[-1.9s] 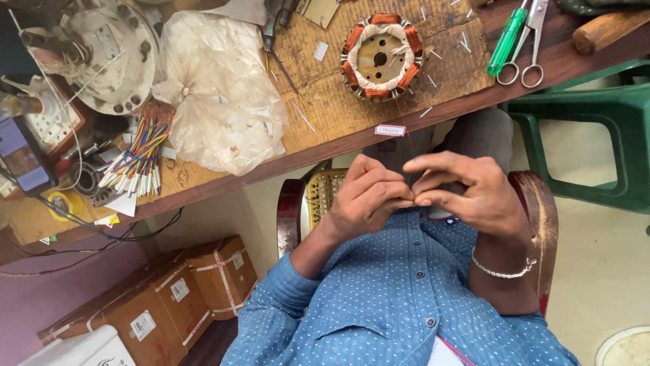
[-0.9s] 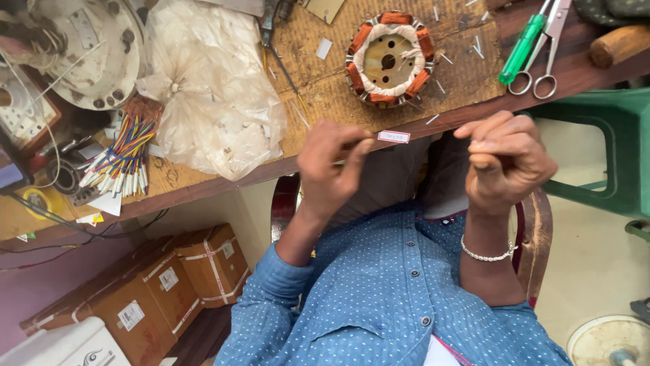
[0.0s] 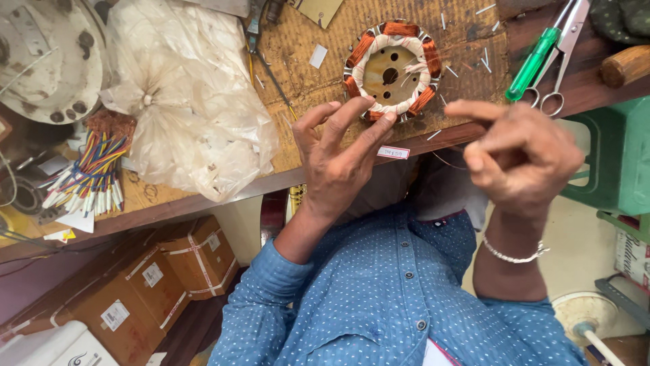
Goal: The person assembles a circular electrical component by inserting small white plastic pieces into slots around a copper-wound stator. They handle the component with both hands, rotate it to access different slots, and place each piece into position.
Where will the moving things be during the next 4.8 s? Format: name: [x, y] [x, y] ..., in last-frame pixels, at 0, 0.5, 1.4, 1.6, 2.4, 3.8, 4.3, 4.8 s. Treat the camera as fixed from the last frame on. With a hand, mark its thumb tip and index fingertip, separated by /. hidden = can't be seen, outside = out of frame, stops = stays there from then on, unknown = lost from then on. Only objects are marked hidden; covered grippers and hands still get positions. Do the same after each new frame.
thin copper wire strand: [447, 162] [452, 49] [415, 79] [415, 81] [414, 82] [406, 88] [401, 84] [406, 78]
left hand: [378, 136]/[391, 117] [370, 135]/[394, 113] [371, 135]/[393, 118] [370, 137]/[394, 118] [369, 138]/[393, 121] [385, 137]/[384, 118] [378, 133]/[377, 116] [400, 131]/[385, 104]
right hand: [468, 152]/[474, 148] [440, 119]/[456, 107] [438, 109]/[444, 88] [439, 111]/[441, 87] [439, 104]/[443, 89] [421, 103]/[427, 88] [412, 102]/[423, 91] [413, 101]/[424, 88]

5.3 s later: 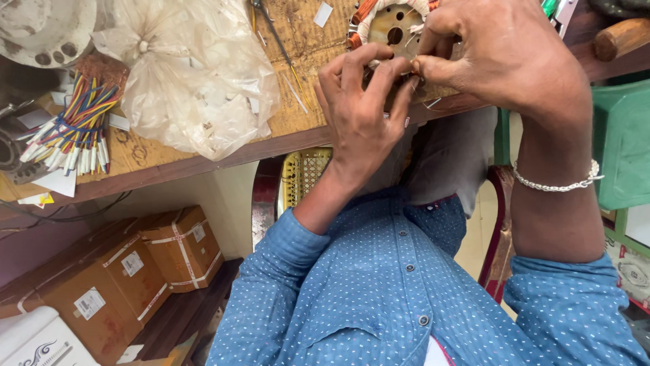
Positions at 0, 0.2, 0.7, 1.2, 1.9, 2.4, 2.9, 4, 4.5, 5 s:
copper-wound circular stator: [396, 32] [395, 28] [395, 32] [401, 30] [403, 30] [415, 24] [416, 26] [412, 32] [409, 34] [408, 38]
thin copper wire strand: [411, 49] [409, 44] [415, 86] [434, 96] [421, 92] hidden hidden hidden hidden hidden
left hand: [414, 80]/[403, 60] [407, 81]/[398, 57] [409, 81]/[401, 68] [415, 80]/[406, 63] [416, 78]/[409, 65] [428, 70]/[423, 55] [429, 72]/[424, 58] [424, 77]/[418, 64] [419, 81]/[417, 65] [415, 83]/[415, 72]
right hand: [421, 63]/[426, 47] [425, 61]/[429, 45] [420, 64]/[426, 49] [451, 138]/[460, 108] [418, 161]/[412, 118] [427, 150]/[423, 92] [444, 111]/[453, 57] [420, 160]/[416, 131] [411, 158]/[406, 115] [421, 165]/[419, 111]

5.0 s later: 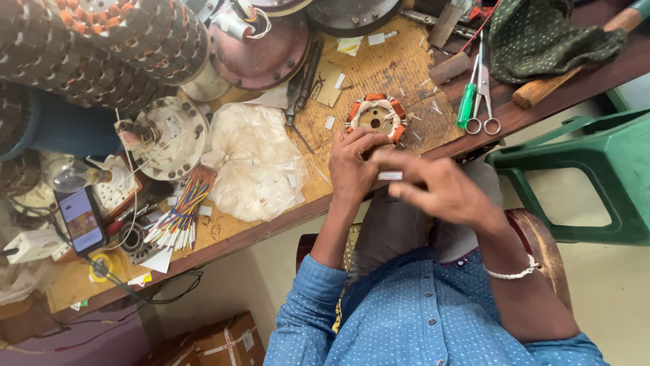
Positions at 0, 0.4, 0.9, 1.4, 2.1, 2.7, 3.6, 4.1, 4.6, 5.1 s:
copper-wound circular stator: [376, 121] [379, 119] [373, 119] [370, 113] [367, 113] [365, 118] [381, 117] [393, 119] stops
thin copper wire strand: hidden hidden [405, 140] [410, 134] [393, 138] [404, 139] [394, 74] [379, 92] [356, 118] [380, 136]
left hand: [389, 146]/[387, 139] [390, 144]/[388, 137] [384, 144]/[382, 138] [384, 139]/[380, 132] [384, 138]/[379, 131] [381, 141]/[373, 130] [363, 150]/[377, 75] [383, 134]/[337, 104] [331, 121]/[342, 116] [340, 124]/[348, 115]
right hand: [396, 187]/[385, 154] [397, 196]/[390, 171] [424, 170]/[429, 133] [437, 142]/[436, 123] [402, 140]/[409, 140] [453, 123]/[449, 125] [407, 66]/[414, 65] [331, 89]/[317, 80] [376, 115]/[368, 97] [402, 156]/[402, 148]

